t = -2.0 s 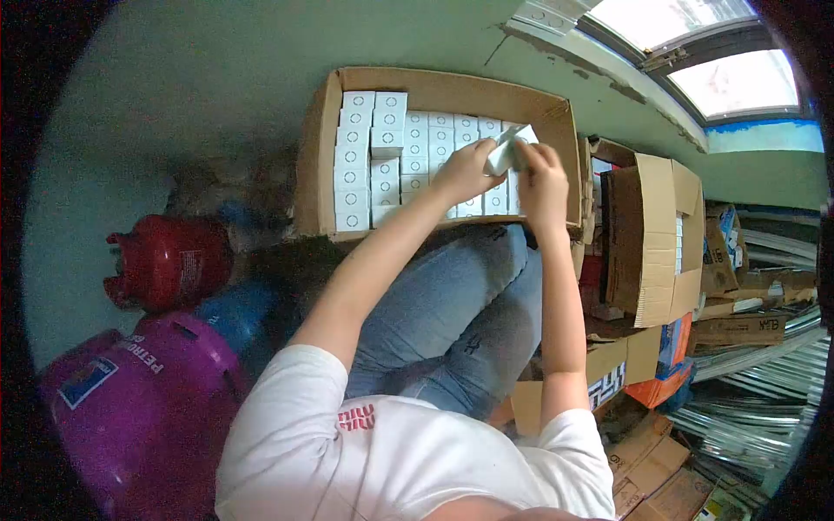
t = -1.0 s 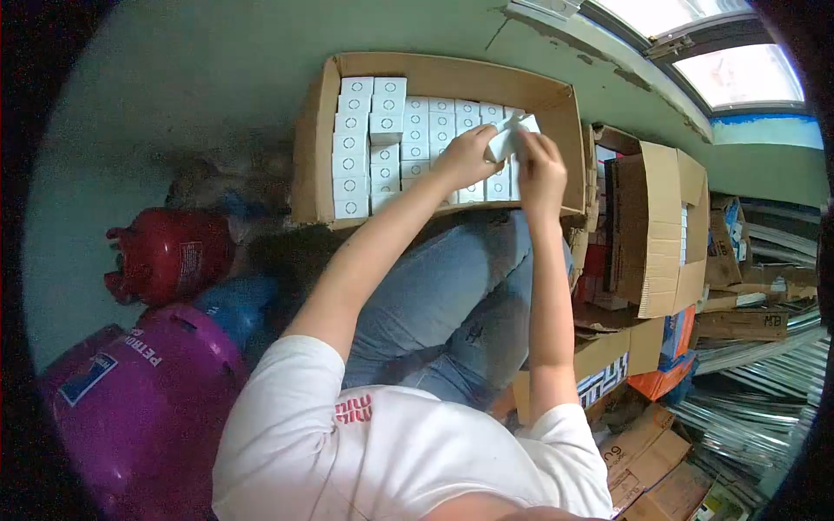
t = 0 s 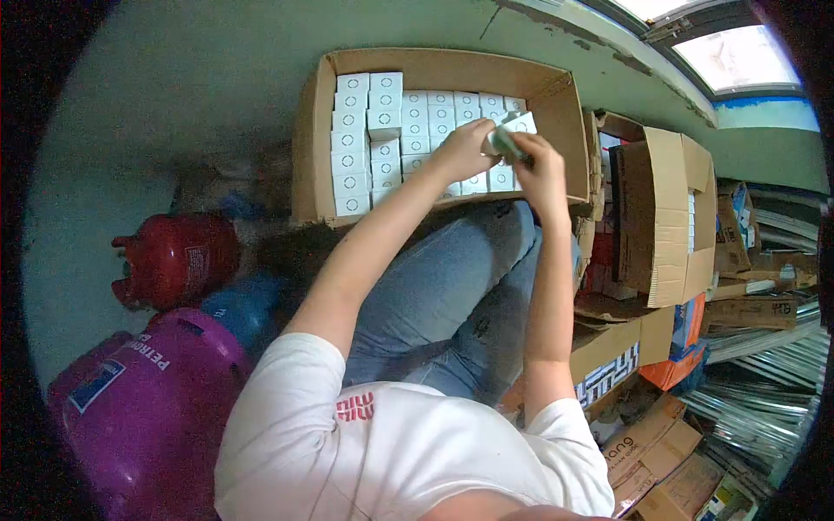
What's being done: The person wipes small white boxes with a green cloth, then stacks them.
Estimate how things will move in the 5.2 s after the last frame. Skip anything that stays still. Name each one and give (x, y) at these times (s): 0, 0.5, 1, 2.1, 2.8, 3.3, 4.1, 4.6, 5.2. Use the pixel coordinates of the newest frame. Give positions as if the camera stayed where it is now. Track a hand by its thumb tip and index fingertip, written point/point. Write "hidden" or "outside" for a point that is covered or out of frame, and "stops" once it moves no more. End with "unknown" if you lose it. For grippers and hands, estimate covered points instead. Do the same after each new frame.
small white plastic box: (512, 133) (512, 136) (505, 161) (485, 133) (478, 134) (492, 130) (490, 142) (483, 129) (487, 130)
green cloth: (507, 145) (551, 133) (516, 162) (490, 133) (482, 136) (502, 130) (509, 125) (475, 134) (494, 135)
left hand: (501, 159)/(497, 129) (511, 145)/(508, 140) (502, 173)/(510, 156) (481, 106)/(484, 119) (476, 106)/(478, 121) (493, 119)/(481, 126) (494, 123)/(499, 125) (457, 100)/(463, 137) (463, 103)/(465, 132)
right hand: (519, 158)/(513, 132) (554, 138)/(553, 121) (523, 171)/(527, 148) (497, 150)/(501, 123) (490, 152)/(488, 128) (506, 147)/(511, 120) (514, 141)/(517, 117) (494, 157)/(482, 123) (505, 155)/(501, 126)

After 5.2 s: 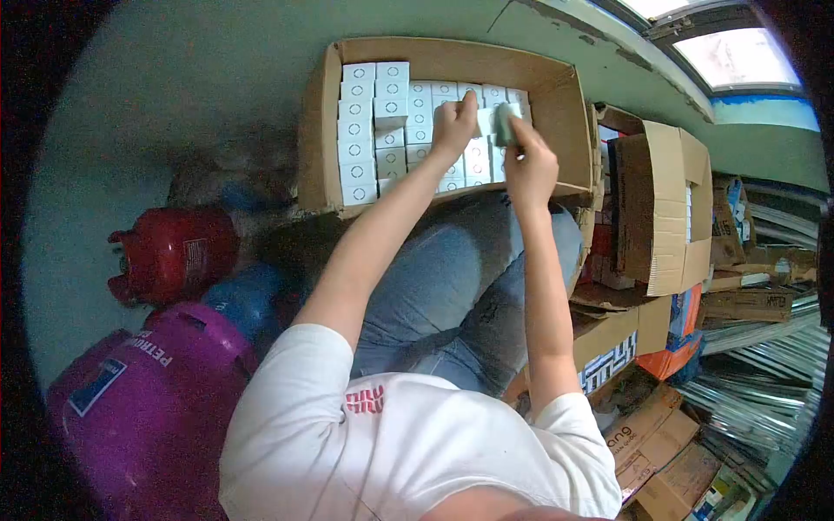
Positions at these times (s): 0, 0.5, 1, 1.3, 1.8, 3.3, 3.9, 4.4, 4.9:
small white plastic box: (495, 120) (496, 130) (496, 120) (512, 127) (507, 130) (518, 133) (536, 102) (497, 115) (495, 122)
green cloth: (504, 125) (481, 137) (495, 125) (549, 116) (515, 123) (532, 136) (546, 144) (518, 123) (492, 154)
left hand: (472, 93)/(473, 122) (479, 101)/(475, 124) (472, 94)/(471, 121) (508, 110)/(504, 124) (498, 146)/(509, 130) (511, 128)/(512, 133) (525, 133)/(522, 105) (487, 93)/(500, 100) (489, 100)/(499, 111)
right hand: (515, 144)/(512, 116) (494, 159)/(488, 131) (505, 147)/(507, 117) (548, 117)/(552, 107) (527, 143)/(523, 114) (539, 155)/(542, 124) (543, 134)/(539, 131) (526, 141)/(526, 112) (499, 164)/(490, 145)

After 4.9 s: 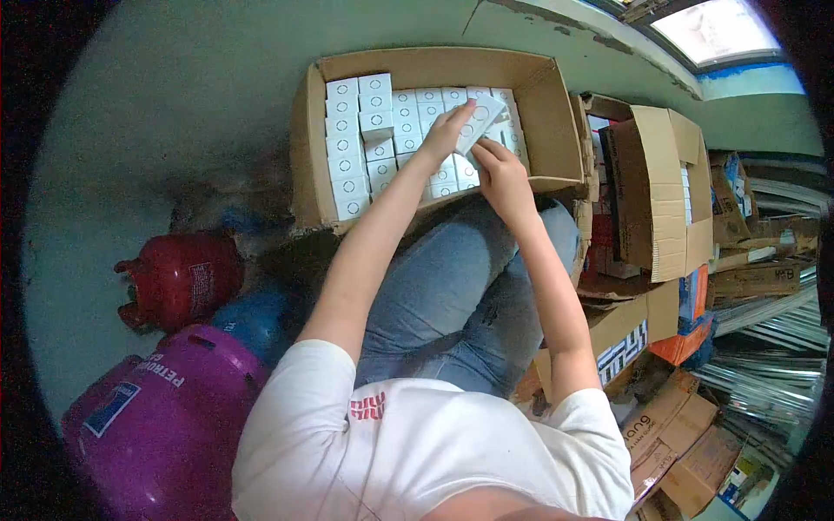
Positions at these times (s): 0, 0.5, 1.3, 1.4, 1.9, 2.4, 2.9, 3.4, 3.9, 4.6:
small white plastic box: (478, 124) (477, 131) (489, 142) (488, 142) (487, 123) (481, 122) (495, 133) (505, 136) (499, 136) (492, 58)
green cloth: (477, 156) (476, 166) (498, 159) (500, 156) (489, 140) (488, 133) (516, 134) (528, 138) (523, 138) (502, 137)
left hand: (469, 102)/(481, 112) (473, 107)/(484, 121) (488, 121)/(497, 137) (487, 118)/(499, 135) (464, 101)/(487, 114) (464, 103)/(480, 108) (486, 113)/(502, 108) (489, 113)/(502, 121) (485, 113)/(496, 121) (507, 55)/(471, 30)
right hand: (485, 166)/(474, 147) (482, 170)/(477, 150) (492, 160)/(492, 144) (495, 159)/(494, 142) (477, 154)/(482, 141) (471, 148)/(480, 142) (512, 127)/(508, 127) (528, 136)/(531, 134) (513, 142)/(527, 133) (502, 146)/(524, 126)

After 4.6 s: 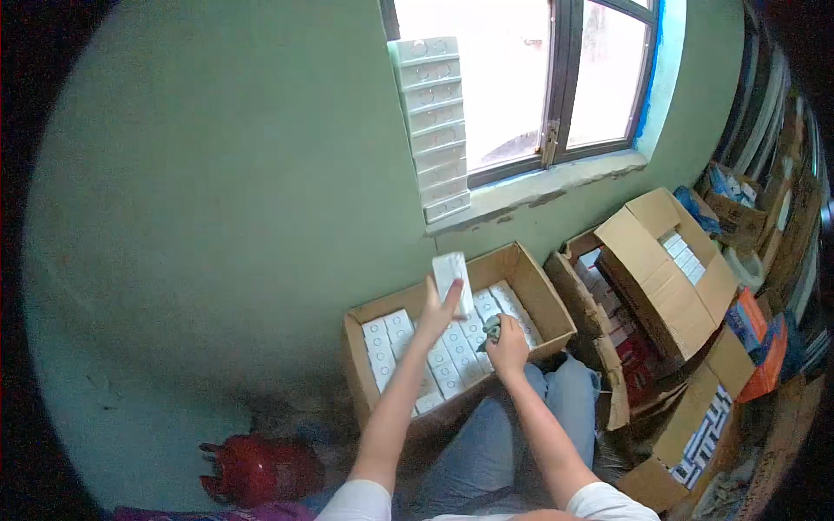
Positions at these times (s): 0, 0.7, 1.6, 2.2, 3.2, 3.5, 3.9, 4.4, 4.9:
small white plastic box: (452, 283) (435, 23) hidden hidden hidden hidden hidden hidden hidden
green cloth: (491, 331) (487, 331) (489, 331) (491, 341) (488, 348) (493, 343) (515, 327) (488, 337) (473, 324)
small white plastic box: (445, 375) (445, 375) (445, 375) (445, 375) (445, 375) (445, 375) (464, 329) (485, 324) (475, 329)
left hand: (455, 280)/(435, 265) (441, 40)/(427, 15) outside/(659, 480) outside/(516, 510) outside/(436, 520) (448, 386)/(428, 382) (458, 338)/(459, 339) (457, 328)/(468, 338) (448, 325)/(454, 340)
right hand: (494, 338)/(503, 315) (488, 339)/(498, 320) (489, 334)/(497, 322) (493, 341)/(501, 328) (490, 351)/(498, 341) (496, 350)/(497, 324) (512, 336)/(513, 317) (485, 343)/(486, 327) (480, 332)/(473, 318)

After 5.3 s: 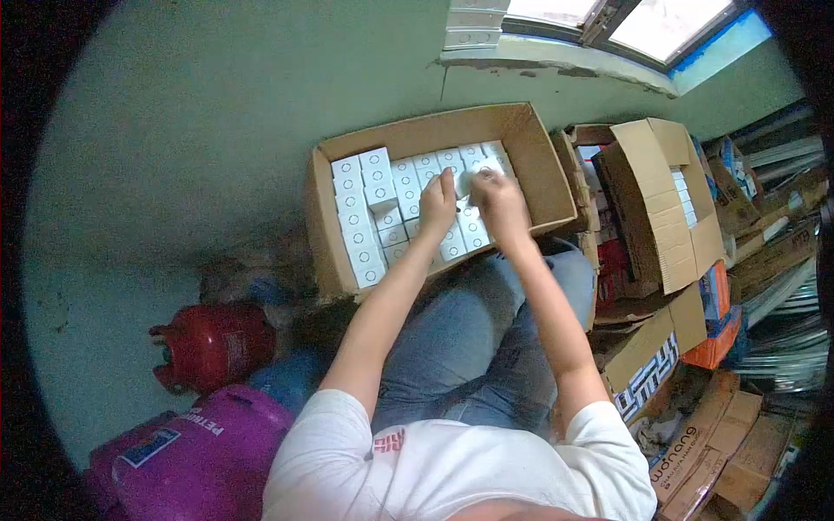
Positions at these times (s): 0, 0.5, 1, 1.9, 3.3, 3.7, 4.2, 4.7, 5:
green cloth: (469, 185) (458, 199) (470, 184) (486, 176) (470, 200) (459, 190) stops
small white plastic box: (477, 178) (471, 177) (470, 177) (469, 191) (461, 205) (450, 196) stops
left hand: (449, 170)/(451, 187) (442, 169)/(448, 193) (441, 169)/(449, 193) (458, 181)/(460, 198) (457, 178)/(456, 201) (435, 169)/(449, 190) stops
right hand: (483, 196)/(472, 178) (467, 211)/(458, 193) (479, 198)/(472, 183) (488, 183)/(492, 172) (465, 205)/(471, 199) (459, 193)/(464, 186) (459, 202)/(459, 192) stops

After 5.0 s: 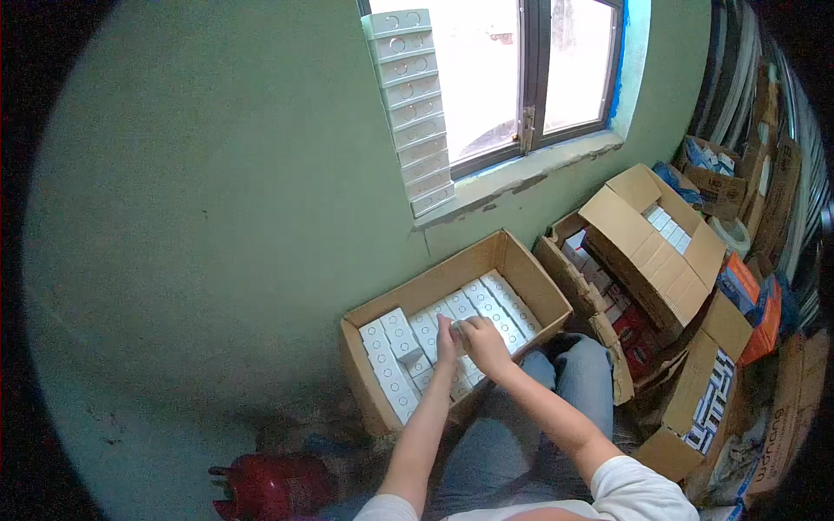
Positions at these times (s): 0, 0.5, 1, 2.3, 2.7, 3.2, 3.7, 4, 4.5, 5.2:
green cloth: (460, 330) (467, 326) (492, 312) (469, 325) (462, 333) (464, 317) (477, 308) (461, 324) (472, 313) (475, 320)
small white plastic box: (457, 337) (461, 332) (480, 334) (465, 333) (468, 323) (457, 322) (464, 324) (464, 318) (469, 335) (467, 341)
left hand: (437, 315)/(455, 330) (440, 317)/(458, 330) (468, 325)/(470, 318) (440, 319)/(462, 325) (438, 319)/(462, 330) (426, 320)/(451, 324) (433, 318)/(459, 323) (432, 315)/(459, 320) (462, 319)/(470, 322) (455, 322)/(462, 323)
right hand: (466, 336)/(462, 326) (469, 330)/(470, 321) (488, 312)/(491, 307) (473, 331)/(470, 318) (469, 340)/(462, 326) (470, 325)/(463, 315) (482, 316)/(475, 305) (474, 329)/(462, 319) (476, 323)/(468, 309) (473, 324)/(472, 317)

